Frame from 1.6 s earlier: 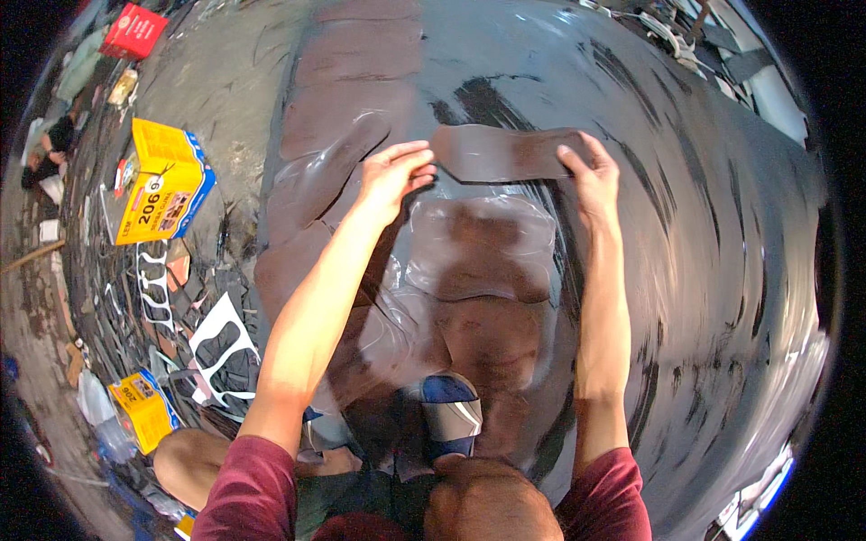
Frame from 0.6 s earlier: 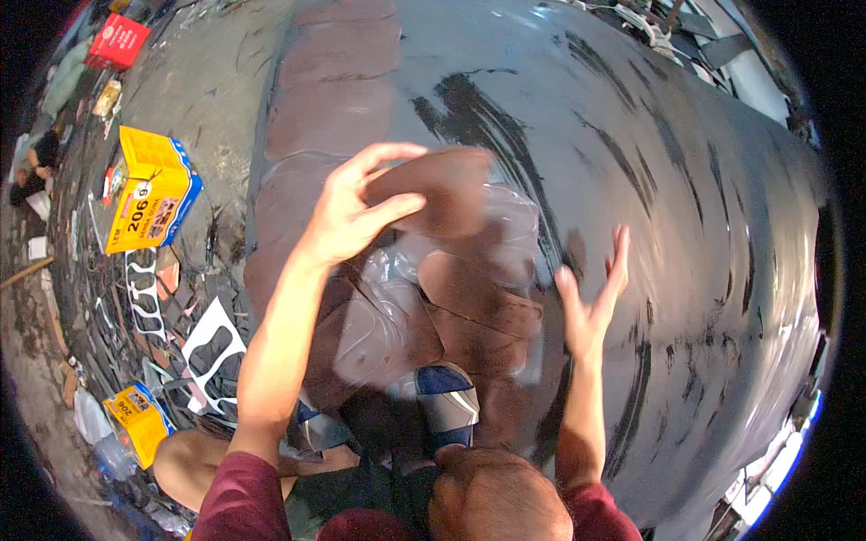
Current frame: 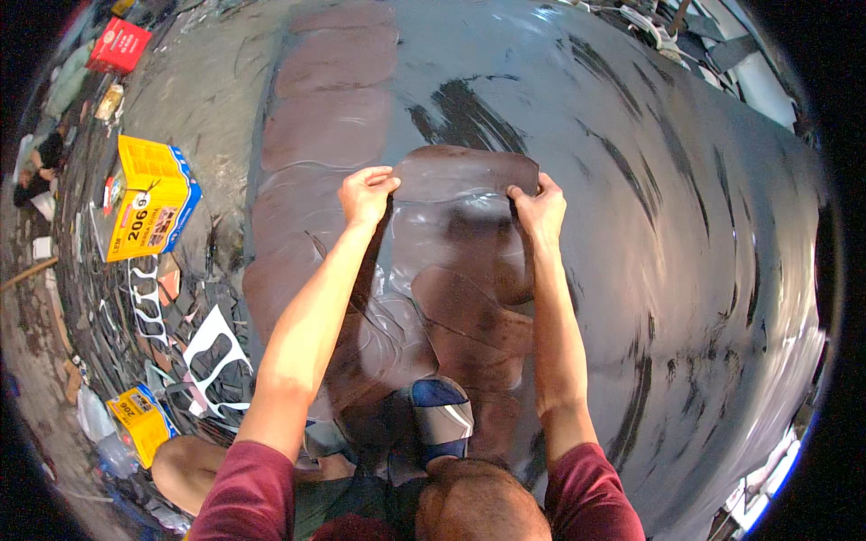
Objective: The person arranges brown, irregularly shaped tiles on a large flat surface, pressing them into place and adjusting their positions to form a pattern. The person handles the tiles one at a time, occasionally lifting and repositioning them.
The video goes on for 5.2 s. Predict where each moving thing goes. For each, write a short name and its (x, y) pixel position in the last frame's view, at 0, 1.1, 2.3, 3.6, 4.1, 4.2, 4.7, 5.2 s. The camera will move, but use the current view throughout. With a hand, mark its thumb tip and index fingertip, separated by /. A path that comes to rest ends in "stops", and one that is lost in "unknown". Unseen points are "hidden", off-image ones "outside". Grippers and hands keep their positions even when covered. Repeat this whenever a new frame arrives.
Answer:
wide brown tile with two white teardrop patches: (382, 338) (382, 338) (341, 183) (489, 93) (576, 91) (604, 96) (587, 48) (460, 119)
narrow brown sole-shaped tile with scuffed toe: hidden hidden hidden (424, 108) (445, 123) (429, 101) (308, 131) (308, 131)
left hand: (397, 181)/(387, 170) (261, 295)/(262, 280) (205, 229)/(210, 172) (455, 135)/(390, 105) (442, 155)/(406, 122) (399, 140)/(367, 106) (525, 56)/(523, 26) (397, 148)/(387, 142)
right hand: (513, 187)/(525, 179) (490, 209)/(492, 181) (314, 218)/(262, 165) (536, 50)/(527, 46) (658, 73)/(654, 71) (695, 92)/(689, 89) (662, 70)/(646, 46) (502, 103)/(510, 87)

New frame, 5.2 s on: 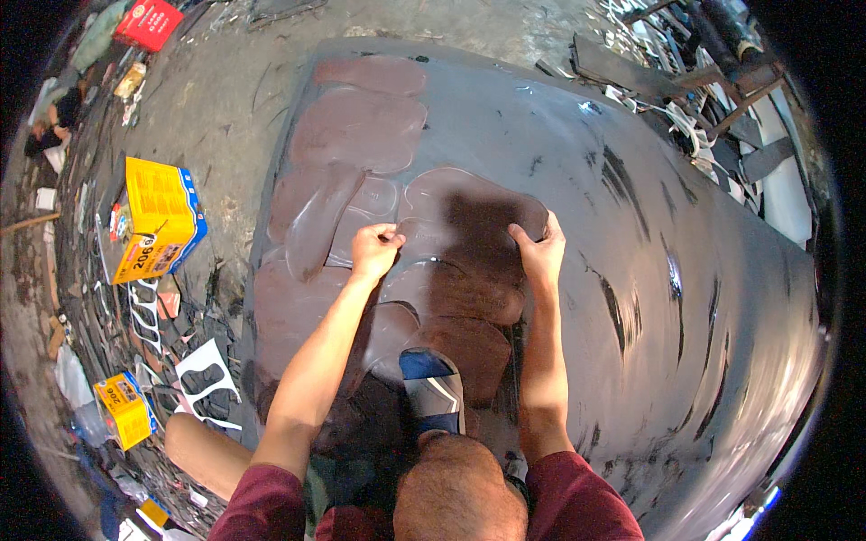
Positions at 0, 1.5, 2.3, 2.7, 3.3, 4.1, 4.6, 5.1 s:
narrow brown sole-shaped tile with angular edge: (379, 344) (379, 344) (379, 344) (379, 344) (379, 344) (379, 344) (385, 321) (498, 92)
wide brown tile: (295, 318) (249, 325) (524, 98) (494, 143) stops
left hand: (403, 237)/(395, 227) (219, 339)/(194, 323) (494, 101)/(472, 67) (426, 142)/(418, 131) (449, 172)/(432, 147) (378, 180)/(369, 162) (404, 320)/(385, 269) (440, 86)/(427, 74)
right hand: (514, 225)/(527, 206) (326, 268)/(321, 244) (545, 156)/(512, 158) (526, 171)/(536, 164) (520, 168)/(550, 149) (482, 192)/(489, 165) (411, 317)/(412, 302) (542, 113)/(549, 110)

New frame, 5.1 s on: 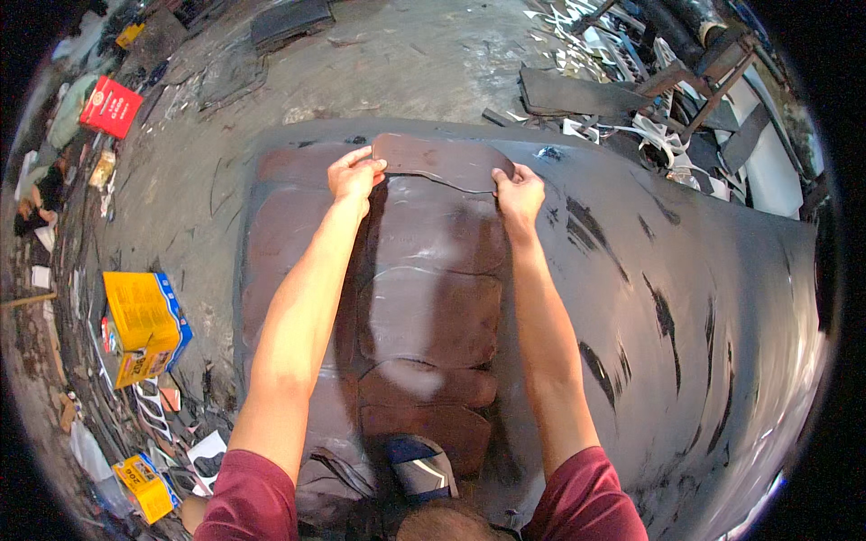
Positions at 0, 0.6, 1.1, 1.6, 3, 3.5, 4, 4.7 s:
narrow brown sole-shaped tile with scuffed toe: hidden hidden hidden hidden (276, 355) (325, 458) outside hidden
left hand: (380, 165)/(366, 152) (384, 167)/(370, 146) (428, 172)/(412, 142) (414, 221)/(392, 185) (255, 377)/(257, 351) (306, 473)/(291, 445) (286, 537)/(282, 531) outside
right hand: (492, 172)/(500, 165) (491, 164)/(506, 154) (447, 174)/(453, 147) (447, 226)/(470, 193) (483, 391)/(485, 361) outside outside outside

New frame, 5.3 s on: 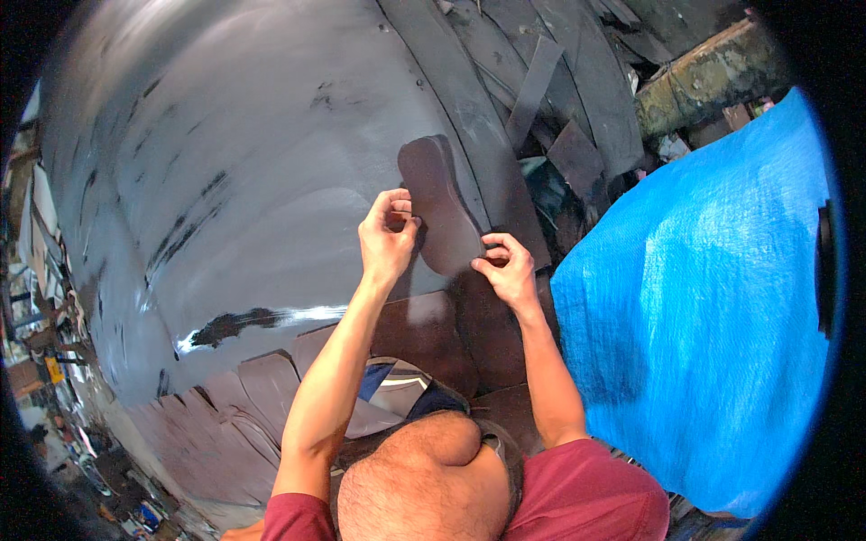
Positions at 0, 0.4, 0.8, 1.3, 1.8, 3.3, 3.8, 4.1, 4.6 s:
narrow brown sole-shaped tile with pointed tip: (440, 206) (451, 193) (447, 191) (425, 179) (425, 179) (214, 409) (314, 257) (418, 208) (443, 197)
left hand: (412, 218)/(407, 195) (418, 205)/(411, 181) (420, 206)/(410, 177) (448, 295)/(450, 262) (401, 311)/(393, 292) (196, 435)/(175, 427) (274, 249)/(264, 235) (379, 177)/(372, 165) (407, 166)/(396, 154)
right hand: (473, 261)/(483, 241) (475, 254)/(485, 241) (476, 262)/(476, 250) (527, 235)/(524, 219) (451, 226)/(468, 190) (285, 364)/(256, 339) (417, 279)/(411, 260) (477, 269)/(481, 260) (492, 258)/(502, 257)

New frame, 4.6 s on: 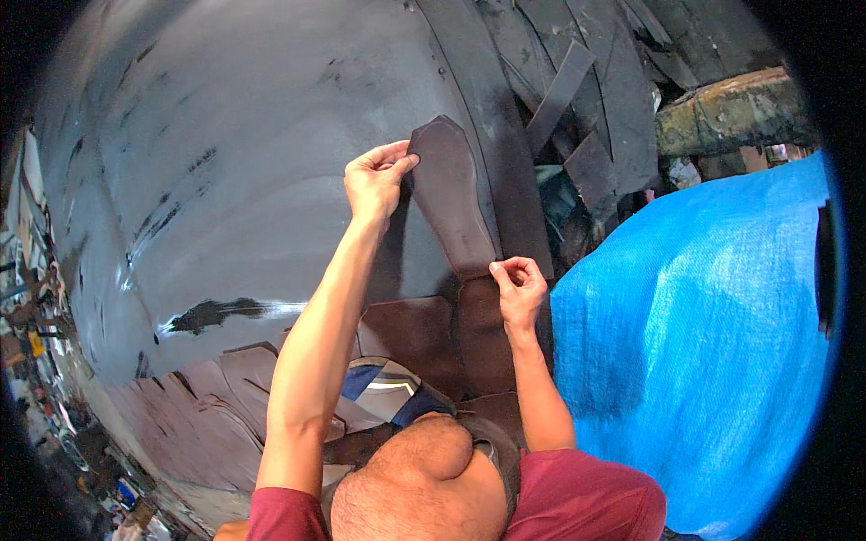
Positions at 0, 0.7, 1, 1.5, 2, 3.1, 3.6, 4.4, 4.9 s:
narrow brown sole-shaped tile with scuffed toe: hidden hidden hidden (270, 414) (215, 394) (289, 417) stops
narrow brown sole-shaped tile with pointed tip: (452, 196) (445, 206) stops
wide brown wavy-edged tile: hidden hidden hidden (221, 462) (221, 462) (243, 431) (153, 417) (342, 249) (286, 276)
left hand: (415, 159)/(405, 144) (398, 226)/(382, 212) (278, 426)/(272, 430) (271, 428)/(255, 415) (266, 453)/(240, 430) (282, 454)/(287, 470) (233, 362)/(193, 362) (379, 287)/(361, 282) (302, 323)/(292, 317)
right hand: (494, 263)/(504, 263) (423, 179)/(429, 132) (451, 220)/(454, 183) (247, 385)/(228, 340) (186, 362)/(167, 316) (320, 335)/(295, 322) (244, 297)/(195, 316) (376, 151)/(363, 142) (452, 159)/(450, 133)

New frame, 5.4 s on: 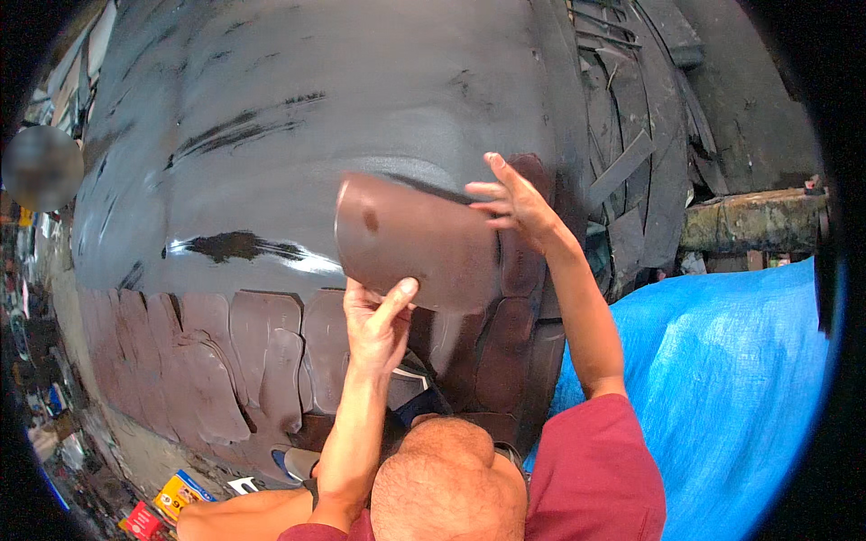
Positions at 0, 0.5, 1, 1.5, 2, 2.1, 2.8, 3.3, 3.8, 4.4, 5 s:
wide brown wavy-edged tile: (417, 246) (450, 216) (451, 215) (441, 217) (386, 251) (378, 253) stops
wide brown tile with angular corner: (206, 387) (206, 387) (206, 387) (206, 387) (206, 387) (206, 387) (216, 386) (223, 281) (367, 168) (280, 171) (344, 221)
left hand: (409, 285)/(376, 244) (433, 283)/(416, 274) (431, 281)/(411, 270) (433, 292)/(386, 259) (428, 297)/(400, 275) (348, 325)/(332, 319) (249, 415)/(247, 431) (277, 309)/(263, 287) (365, 257)/(313, 261) (433, 310)/(385, 285) (364, 276)/(360, 285)
right hand: (490, 165)/(491, 155) (477, 161)/(471, 143) (478, 162)/(474, 147) (483, 164)/(480, 149) (433, 187)/(422, 153) (428, 199)/(422, 163) (427, 233)/(420, 207) (333, 239)/(301, 228) (443, 135)/(422, 115) (343, 117)/(328, 93) (379, 155)/(363, 141)

